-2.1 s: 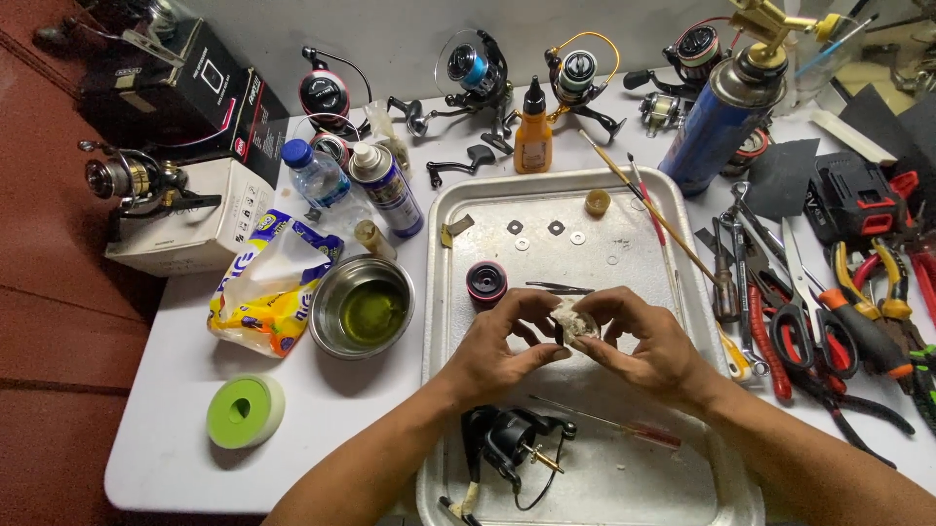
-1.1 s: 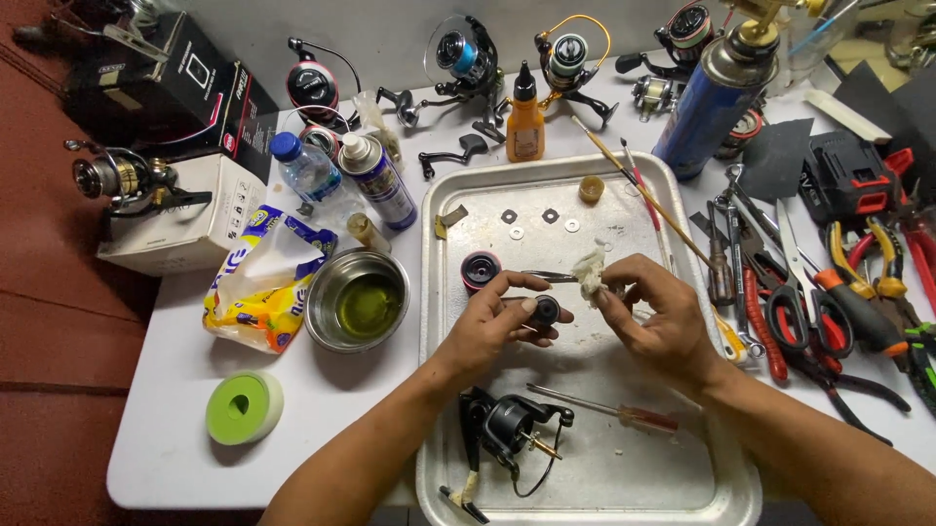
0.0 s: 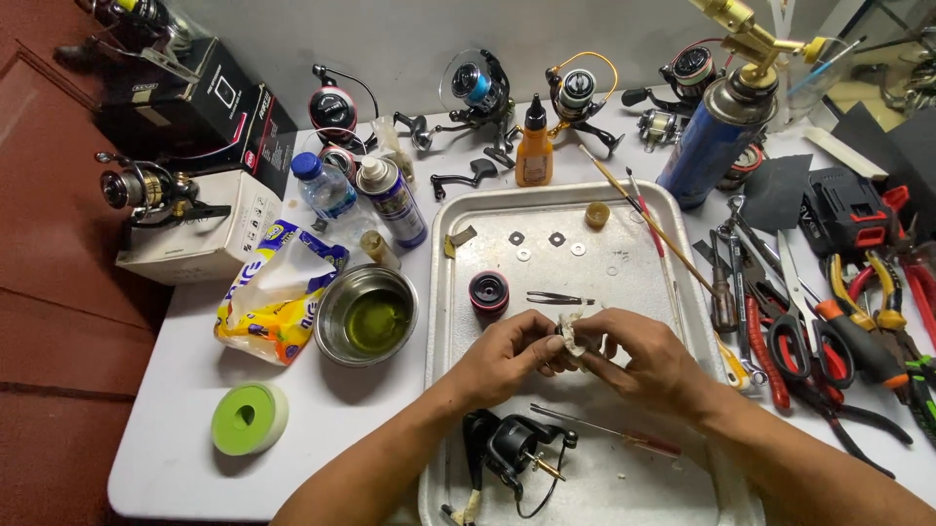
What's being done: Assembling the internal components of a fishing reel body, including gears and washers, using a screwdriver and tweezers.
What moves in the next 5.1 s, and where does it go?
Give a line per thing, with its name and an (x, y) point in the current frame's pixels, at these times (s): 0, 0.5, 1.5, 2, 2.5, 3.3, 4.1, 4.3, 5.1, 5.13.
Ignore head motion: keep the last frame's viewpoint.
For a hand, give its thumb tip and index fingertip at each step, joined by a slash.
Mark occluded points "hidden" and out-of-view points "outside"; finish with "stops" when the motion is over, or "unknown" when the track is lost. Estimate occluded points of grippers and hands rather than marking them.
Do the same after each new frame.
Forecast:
small round black drag knob: (559, 336) (561, 348) (562, 352) (561, 341) (565, 340) (566, 356) (557, 353) (559, 351) (564, 345) (564, 345)
crumpled white tissue: (570, 335) (573, 351) (569, 329) (573, 341) (583, 351) (584, 358) (568, 335) (563, 325) (583, 347) (583, 349)
left hand: (562, 340)/(565, 341) (573, 371)/(562, 361) (566, 352)/(569, 382) (574, 353)/(562, 352) (558, 353)/(553, 348) (570, 377)/(571, 334) (571, 376)/(567, 339) (556, 347)/(545, 317) (567, 365)/(563, 327) (567, 366)/(562, 329)
right hand: (580, 353)/(570, 326) (578, 366)/(570, 334) (578, 357)/(571, 343) (580, 346)/(573, 337) (581, 355)/(578, 348) (584, 358)/(571, 308) (579, 350)/(569, 335) (576, 369)/(558, 317) (597, 356)/(588, 341) (595, 359)/(584, 340)

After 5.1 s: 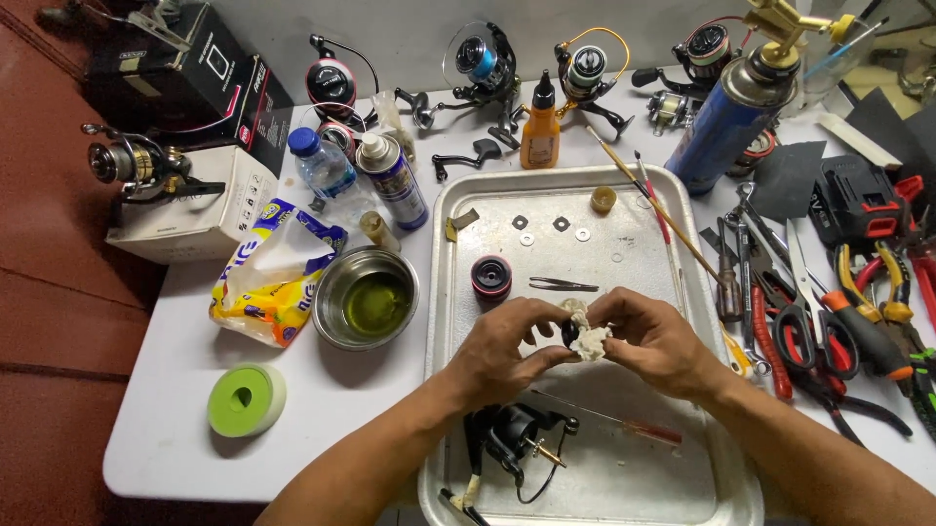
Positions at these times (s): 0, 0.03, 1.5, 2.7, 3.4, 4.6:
small round black drag knob: (569, 332) (568, 332) (569, 350) (569, 344) (537, 294) (569, 337)
crumpled white tissue: (588, 335) (587, 337) (584, 344) (585, 341) (572, 346) (579, 327)
left hand: (571, 353)/(568, 314) (572, 353)/(567, 315) (577, 365)/(571, 335) (578, 368)/(569, 337) (530, 295)/(549, 277) (571, 337)/(567, 322)
right hand: (602, 343)/(593, 328) (600, 346)/(589, 328) (587, 353)/(582, 347) (585, 351)/(582, 339) (584, 363)/(600, 362) (582, 346)/(575, 320)

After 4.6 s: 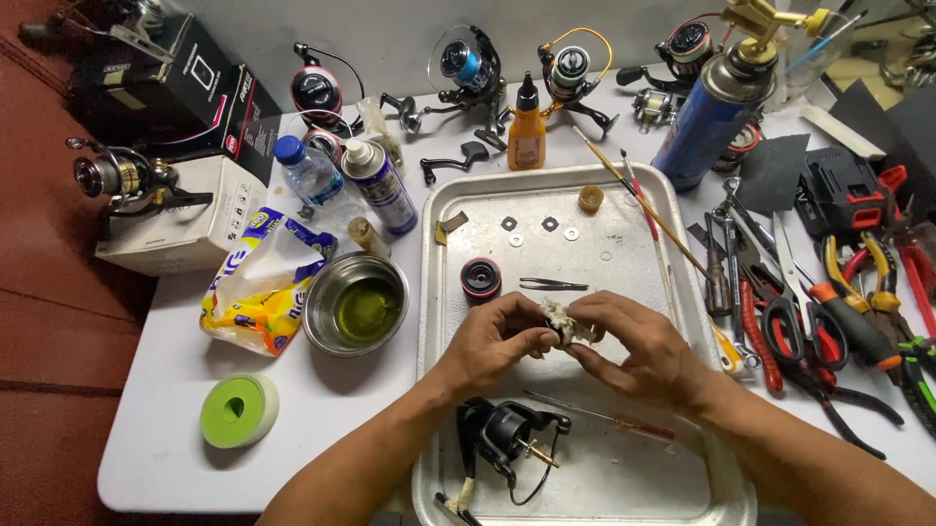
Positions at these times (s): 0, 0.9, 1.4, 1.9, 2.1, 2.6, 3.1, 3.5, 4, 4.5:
crumpled white tissue: (566, 324) (567, 336) (569, 346) (571, 336) (579, 341) (580, 352) stops
left hand: (559, 335)/(555, 319) (560, 343)/(564, 320) (565, 344)/(566, 322) stops
right hand: (570, 343)/(562, 317) (573, 344)/(567, 338) stops

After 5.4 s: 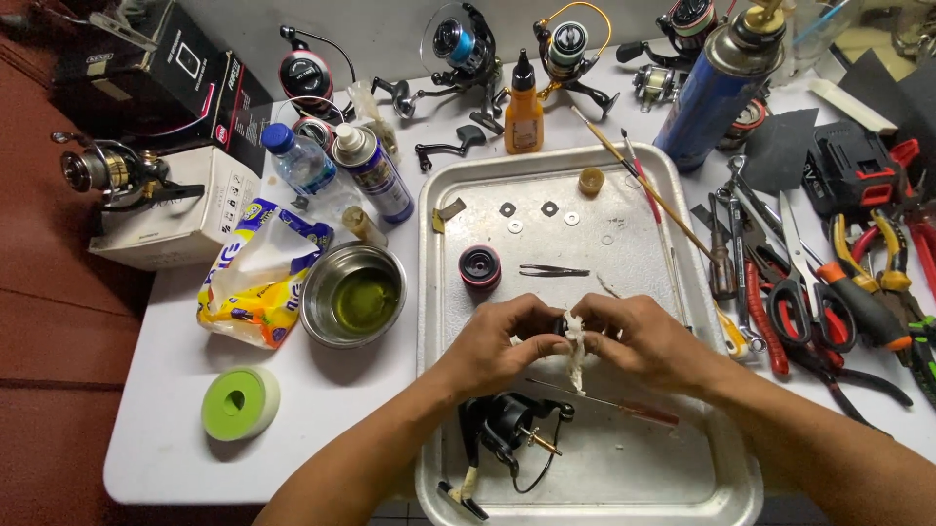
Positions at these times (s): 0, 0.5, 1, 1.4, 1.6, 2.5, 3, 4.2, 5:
small round black drag knob: (560, 326) (559, 325) (548, 352) (558, 316) (557, 312) (556, 314) (559, 311) (559, 313) (553, 330)
crumpled white tissue: (575, 348) (572, 348) (566, 372) (574, 348) (576, 346) (572, 345) (576, 338) (574, 341) (566, 340)
left hand: (566, 342)/(565, 318) (563, 338)/(559, 323) (557, 323)/(557, 339) (548, 321)/(564, 308) (556, 319)/(561, 305) (555, 317)/(558, 313) (559, 318)/(560, 309) (563, 329)/(561, 308) (562, 339)/(554, 339)
right hand: (577, 341)/(578, 338) (576, 333)/(578, 330) (564, 356)/(577, 356) (582, 327)/(585, 323) (578, 323)/(579, 318) (581, 329)/(563, 324) (583, 324)/(571, 308) (579, 327)/(572, 300) (577, 335)/(561, 329)

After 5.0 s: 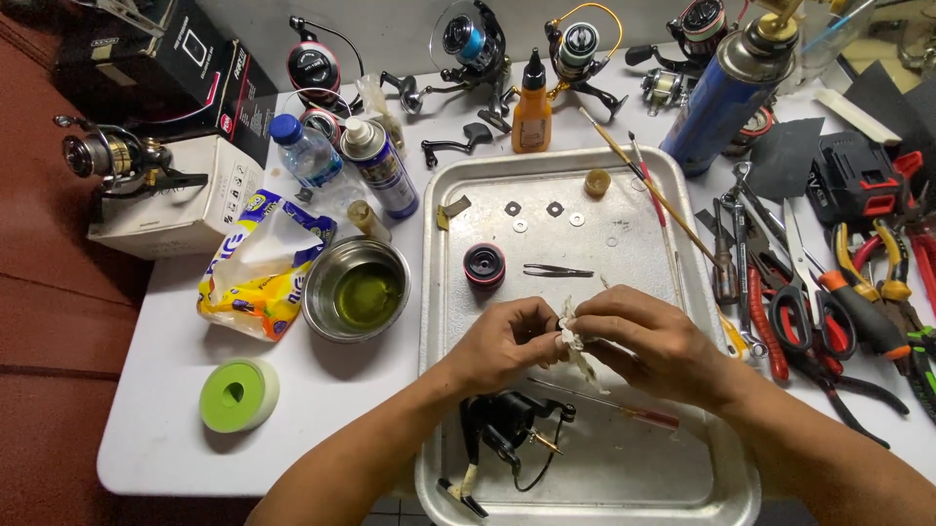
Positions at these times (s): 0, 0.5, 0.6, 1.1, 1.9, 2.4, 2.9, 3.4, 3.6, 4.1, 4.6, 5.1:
small round black drag knob: (559, 332) (567, 339) (570, 341) (564, 334) (568, 331) (564, 321) (546, 327) (563, 322) (563, 320) (563, 315) (560, 314) (570, 311)
crumpled white tissue: (572, 342) (585, 355) (586, 358) (580, 354) (591, 362) (612, 327) (596, 320) (579, 329) (564, 334) (594, 322) (578, 319) (592, 305)
left hand: (567, 341)/(559, 341) (582, 361)/(570, 341) (581, 361)/(572, 342) (574, 352)/(559, 344) (579, 353)/(565, 340) (564, 338)/(557, 319) (574, 344)/(562, 313) (577, 347)/(568, 304) (565, 343)/(562, 317) (569, 337)/(570, 294) (557, 315)/(571, 282) (555, 311)/(574, 285)
right hand: (583, 338)/(568, 331) (586, 341)/(575, 328) (584, 341)/(575, 324) (582, 343)/(567, 325) (580, 331)/(572, 335) (588, 311)/(585, 319) (597, 303)/(585, 287) (590, 316)/(576, 307) (578, 334)/(561, 339) (608, 300)/(595, 294) (581, 323)/(571, 324) (610, 291)/(602, 275)

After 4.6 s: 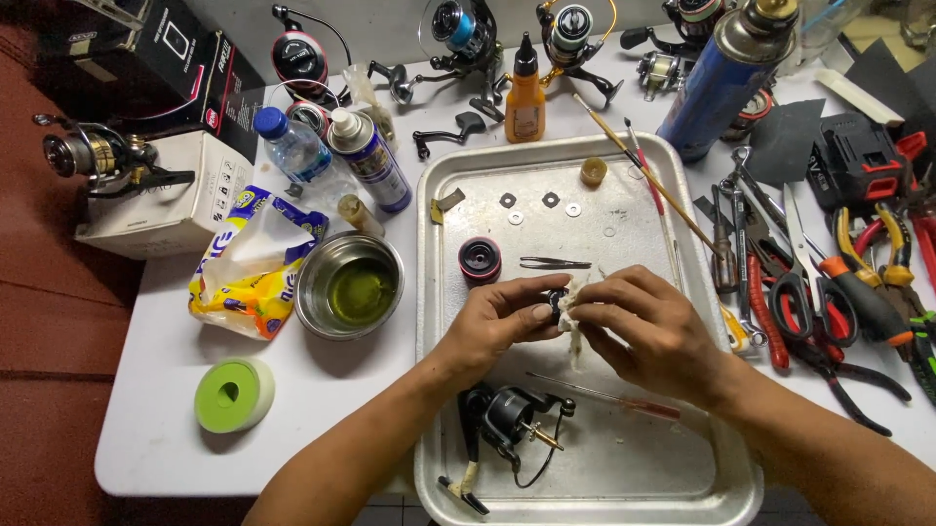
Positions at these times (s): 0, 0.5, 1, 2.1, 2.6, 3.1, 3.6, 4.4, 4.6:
small round black drag knob: (556, 305) (563, 302) hidden (447, 252) (511, 282) (582, 213) (596, 210) stops
crumpled white tissue: (575, 310) (590, 295) (586, 352) (557, 307) (525, 319) (491, 333) (454, 347) stops
black and red reel spool: (480, 259) (480, 259) (480, 259) (480, 259) (480, 259) (480, 259) (480, 258) (471, 196) (465, 190)
left hand: (553, 305)/(567, 272) (550, 302)/(570, 275) (566, 324)/(575, 337) (460, 267)/(442, 208) (525, 297)/(497, 230) (528, 295)/(499, 220) (488, 287)/(468, 213) (484, 223)/(460, 153) (479, 210)/(459, 148)
right hand: (577, 313)/(566, 315) (607, 280)/(599, 264) (580, 319)/(566, 319) (574, 315)/(569, 300) (545, 310)/(530, 244) (572, 236)/(570, 195) (600, 223)/(598, 194) (622, 283)/(612, 254) (621, 284)/(611, 261)

